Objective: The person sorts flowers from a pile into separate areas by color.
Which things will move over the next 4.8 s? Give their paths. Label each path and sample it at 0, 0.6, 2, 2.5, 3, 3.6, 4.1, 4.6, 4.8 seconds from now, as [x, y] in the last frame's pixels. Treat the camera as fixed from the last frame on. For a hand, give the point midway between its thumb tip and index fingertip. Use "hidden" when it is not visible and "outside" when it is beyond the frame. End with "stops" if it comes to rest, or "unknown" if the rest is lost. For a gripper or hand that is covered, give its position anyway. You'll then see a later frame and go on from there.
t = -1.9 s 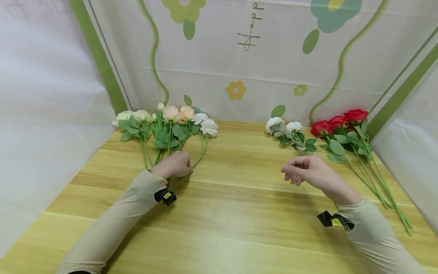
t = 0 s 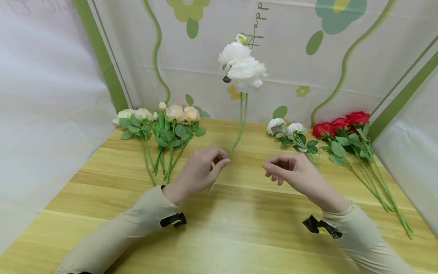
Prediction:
white ruffled flower stem: [243, 107] [264, 116] [309, 141] stops
left hand: [228, 162] [240, 180] [231, 171] [230, 172] [229, 173] [220, 173] [178, 155] [171, 159] [170, 157]
right hand: [266, 168] [247, 167] [318, 156] [316, 163] [320, 166] [308, 158] [291, 165] [279, 166] [278, 167]

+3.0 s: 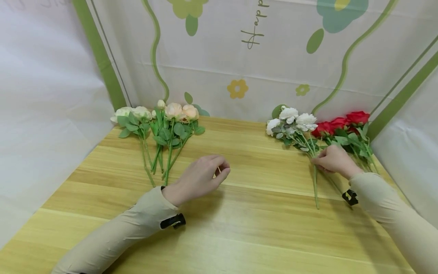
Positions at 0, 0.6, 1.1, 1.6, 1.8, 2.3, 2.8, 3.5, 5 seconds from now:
peach rose: [172, 136] [172, 136] [172, 136] [172, 136] [174, 134] [175, 121] [203, 119] [229, 137] [260, 146]
left hand: [229, 172] [220, 172] [176, 154] [170, 158] [168, 156] [175, 140] [210, 144] [237, 172] [224, 170]
right hand: [320, 166] [308, 158] [291, 165] [279, 166] [278, 166] [275, 168] [262, 176] [231, 186] [264, 165]

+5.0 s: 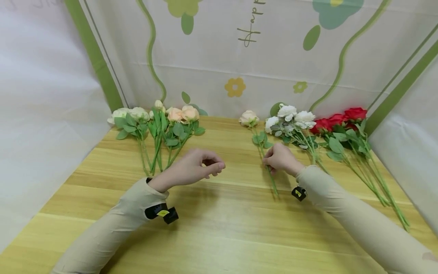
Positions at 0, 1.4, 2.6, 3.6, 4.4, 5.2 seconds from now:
peach rose: [187, 135] [187, 135] [191, 139] [235, 127] [254, 146] [261, 142]
left hand: [223, 169] [174, 158] [181, 160] [228, 171] [242, 197] [232, 193]
right hand: [264, 164] [270, 167] [268, 170] [253, 169] [249, 171] [266, 152]

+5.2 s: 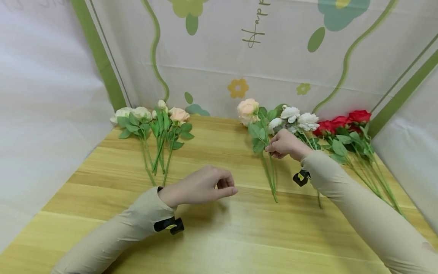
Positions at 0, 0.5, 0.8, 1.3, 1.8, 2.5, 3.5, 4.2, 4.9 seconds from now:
peach rose: [173, 141] [173, 141] [173, 141] [173, 141] [173, 141] [175, 140] [206, 128] [238, 133] [267, 132]
left hand: [235, 195] [231, 196] [229, 196] [216, 180] [186, 159] [166, 164] [205, 152] [235, 169] [221, 154]
right hand: [269, 153] [269, 157] [268, 157] [275, 156] [284, 158] [285, 163] [270, 170] [228, 194] [261, 167]

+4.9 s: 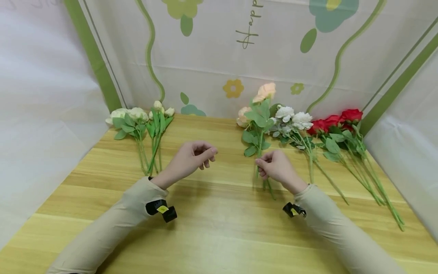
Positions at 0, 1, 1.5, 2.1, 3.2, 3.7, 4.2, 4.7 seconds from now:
peach rose: [261, 131] [261, 142] stops
white tulip: [159, 136] [159, 136] [159, 136] [161, 135] [232, 128] [240, 146] [230, 146] [230, 145]
left hand: [217, 153] [149, 142] [153, 152] [150, 150] [227, 171] [235, 193] [225, 205] [220, 202]
right hand: [256, 166] [267, 169] [265, 171] [265, 172] [242, 166] [232, 176] [232, 162] [238, 157]

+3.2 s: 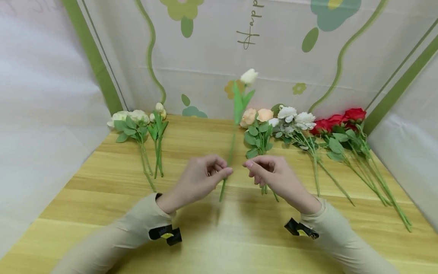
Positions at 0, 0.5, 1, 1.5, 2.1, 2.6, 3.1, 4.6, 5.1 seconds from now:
white tulip: [235, 129] [244, 148] [233, 148] stops
cream rose: [142, 141] [142, 141] [142, 141] [142, 141] [142, 141] [142, 141] [142, 141] [140, 139] [138, 113]
left hand: [230, 174] [239, 196] [228, 208] [224, 205] [211, 187] [197, 175] [190, 166] [135, 146] [158, 118]
right hand: [246, 168] [235, 178] [235, 164] [240, 158] [247, 161] [269, 172] [274, 169] [274, 171] [269, 172]

